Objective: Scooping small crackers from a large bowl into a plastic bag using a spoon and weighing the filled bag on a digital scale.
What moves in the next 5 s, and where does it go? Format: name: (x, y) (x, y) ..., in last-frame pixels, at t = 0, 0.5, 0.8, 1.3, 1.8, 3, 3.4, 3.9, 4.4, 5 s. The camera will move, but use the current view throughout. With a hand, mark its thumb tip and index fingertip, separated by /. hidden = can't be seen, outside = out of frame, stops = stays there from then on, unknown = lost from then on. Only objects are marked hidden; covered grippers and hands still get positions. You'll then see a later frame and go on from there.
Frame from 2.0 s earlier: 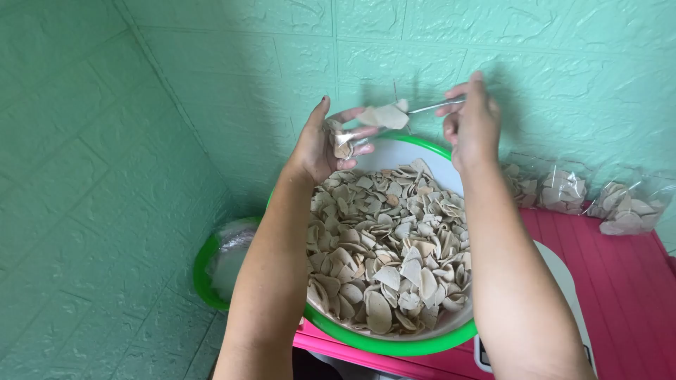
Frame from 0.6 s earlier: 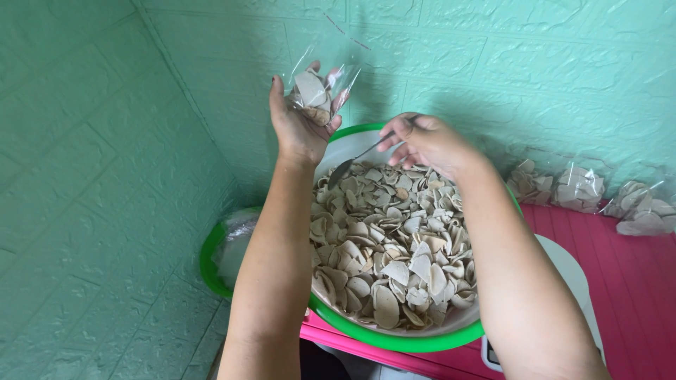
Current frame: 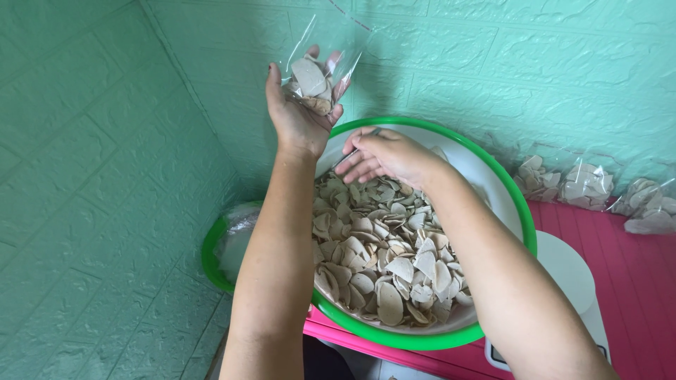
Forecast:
metal spoon: (343, 160) (329, 181) (387, 148) (332, 182) (343, 207) (409, 120) (410, 115) (405, 134) (405, 137) (413, 129)
clear plastic bag of crackers: (319, 69) (322, 69) (319, 69) (321, 69) (322, 70) (340, 78) (343, 80) (342, 83) stops
left hand: (274, 64)/(319, 50) (276, 64)/(321, 50) (275, 65)/(319, 50) (278, 62)/(322, 50) (278, 62)/(322, 51) (299, 66)/(342, 62) (300, 65)/(343, 61) (304, 66)/(346, 64) stops
right hand: (353, 139)/(344, 155) (335, 166)/(333, 179) (397, 122)/(389, 144) (345, 152)/(339, 171) (341, 181)/(343, 199) (444, 79)/(417, 104) (447, 89)/(423, 105) (433, 98)/(416, 122) (430, 101)/(414, 123) (441, 90)/(423, 116)

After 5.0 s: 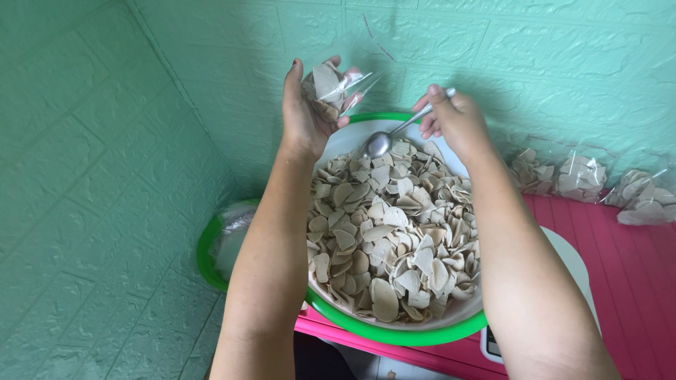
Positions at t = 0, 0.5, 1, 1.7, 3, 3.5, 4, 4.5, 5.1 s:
metal spoon: (406, 123) (407, 143) (391, 177) (447, 85) (436, 107) (431, 116) (404, 148) (398, 170) (390, 185)
clear plastic bag of crackers: (338, 80) (336, 80) (335, 82) (350, 95) (331, 76) (338, 77) (345, 79) stops
left hand: (299, 62)/(339, 60) (299, 62)/(340, 60) (300, 63)/(340, 60) (313, 70)/(350, 74) (285, 66)/(330, 55) (292, 65)/(338, 56) (301, 65)/(346, 60) stops
right hand: (433, 84)/(415, 111) (428, 97)/(415, 125) (401, 134)/(396, 159) (523, 46)/(495, 68) (472, 73)/(461, 89) (460, 82)/(454, 99) (428, 114)/(420, 128) (415, 135)/(410, 148) (400, 149)/(399, 165)

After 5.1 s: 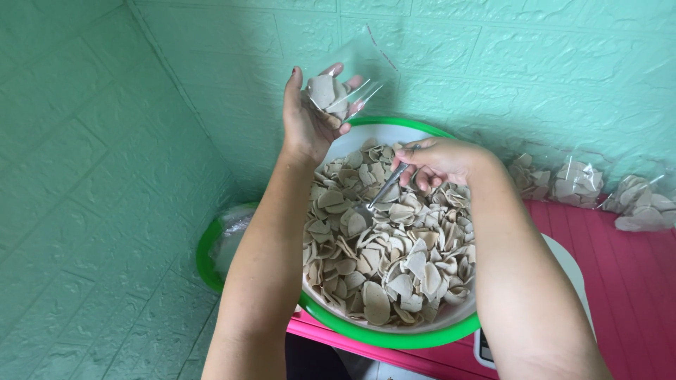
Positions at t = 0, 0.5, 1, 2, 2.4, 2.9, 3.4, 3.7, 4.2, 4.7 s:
metal spoon: (384, 189) (387, 168) (427, 104) (455, 64) (423, 113) (394, 157) (391, 162) (393, 164) (392, 167) (398, 172)
clear plastic bag of crackers: (340, 84) (341, 87) (342, 105) (319, 84) (327, 85) (326, 86) (329, 89) (332, 90) stops
left hand: (297, 69)/(342, 67) (300, 70)/(343, 70) (310, 81)/(344, 88) (274, 80)/(317, 63) (287, 76)/(322, 62) (282, 75)/(322, 63) (289, 75)/(328, 64) (293, 75)/(331, 66) stops
right hand: (395, 153)/(394, 169) (406, 129)/(401, 145) (482, 61)/(467, 82) (513, 57)/(486, 63) (462, 74)/(447, 92) (419, 122)/(409, 140) (416, 128)/(405, 147) (419, 126)/(409, 145) (413, 133)/(404, 151) (410, 134)/(405, 157)

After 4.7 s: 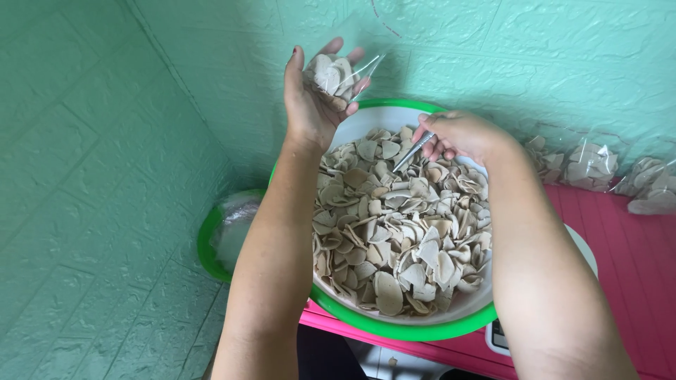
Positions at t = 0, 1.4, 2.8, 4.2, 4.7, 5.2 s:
metal spoon: (407, 157) (427, 114) (482, 21) (404, 146) (403, 142) (439, 92)
clear plastic bag of crackers: (342, 70) (341, 72) (307, 51) (322, 52) (325, 56) (331, 73)
left hand: (299, 50)/(342, 42) (298, 53)/(340, 49) (258, 57)/(306, 30) (299, 44)/(319, 39) (282, 48)/(329, 41) (294, 59)/(332, 66)
right hand: (420, 117)/(414, 141) (467, 67)/(449, 93) (561, 18)/(524, 28) (425, 103)/(414, 128) (433, 105)/(420, 125) (503, 39)/(472, 68)

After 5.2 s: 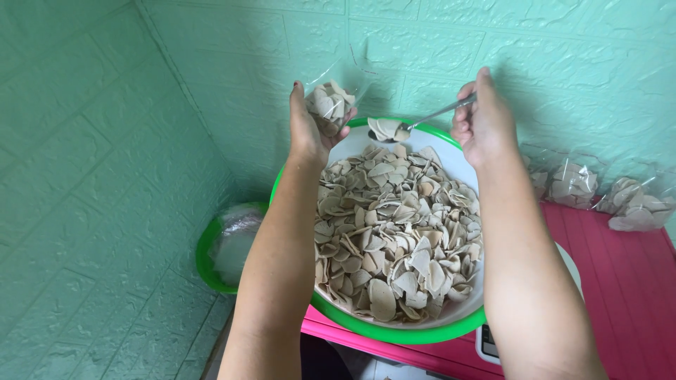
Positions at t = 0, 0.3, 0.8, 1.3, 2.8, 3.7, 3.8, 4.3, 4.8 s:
metal spoon: (431, 115) (448, 94) (439, 77) (456, 78) (407, 127) (400, 133) (398, 135) (389, 161) (393, 155)
clear plastic bag of crackers: (333, 95) (347, 104) (367, 106) (332, 78) (305, 60) (296, 66) (299, 66) (308, 63) (311, 65)
left hand: (300, 82)/(334, 89) (315, 87)/(349, 94) (331, 84)/(370, 92) (308, 71)/(332, 66) (316, 73)/(310, 66) (310, 79)/(294, 67) (312, 78)/(297, 66) (317, 78)/(301, 67) (315, 78)/(302, 71)
right hand: (487, 70)/(460, 95) (530, 51)/(493, 78) (497, 56)/(472, 72) (527, 59)/(493, 74) (434, 95)/(422, 112) (420, 109)/(407, 121) (420, 112)/(406, 125) (411, 130)/(399, 150) (427, 119)/(412, 140)

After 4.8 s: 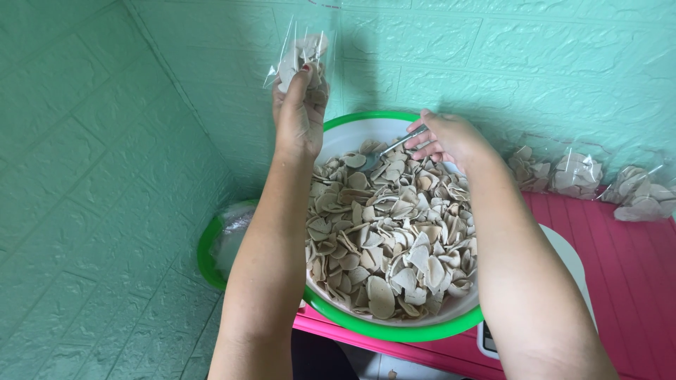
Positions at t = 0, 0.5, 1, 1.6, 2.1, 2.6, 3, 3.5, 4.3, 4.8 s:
metal spoon: (391, 148) (414, 99) (439, 65) (459, 65) (454, 85) hidden hidden hidden hidden hidden
clear plastic bag of crackers: (303, 58) (323, 81) (339, 90) (313, 51) (340, 49) (388, 61) (489, 138) (569, 260) (557, 273) (557, 273)
left hand: (307, 71)/(295, 64) (328, 86)/(317, 81) (347, 98)/(335, 88) (319, 71)/(304, 57) (348, 70)/(340, 47) (389, 85)/(382, 58) (410, 145)/(401, 121) (375, 165)/(367, 141) (387, 163)/(384, 146) (385, 176)/(385, 153)
right hand: (425, 110)/(410, 132) (466, 67)/(439, 88) (490, 49)/(467, 62) (537, 49)/(498, 56) (433, 37)/(430, 17) (413, 70)/(427, 45) (511, 142)/(522, 140) (582, 256)/(588, 255) (609, 296)/(608, 273) (669, 299)/(669, 284)

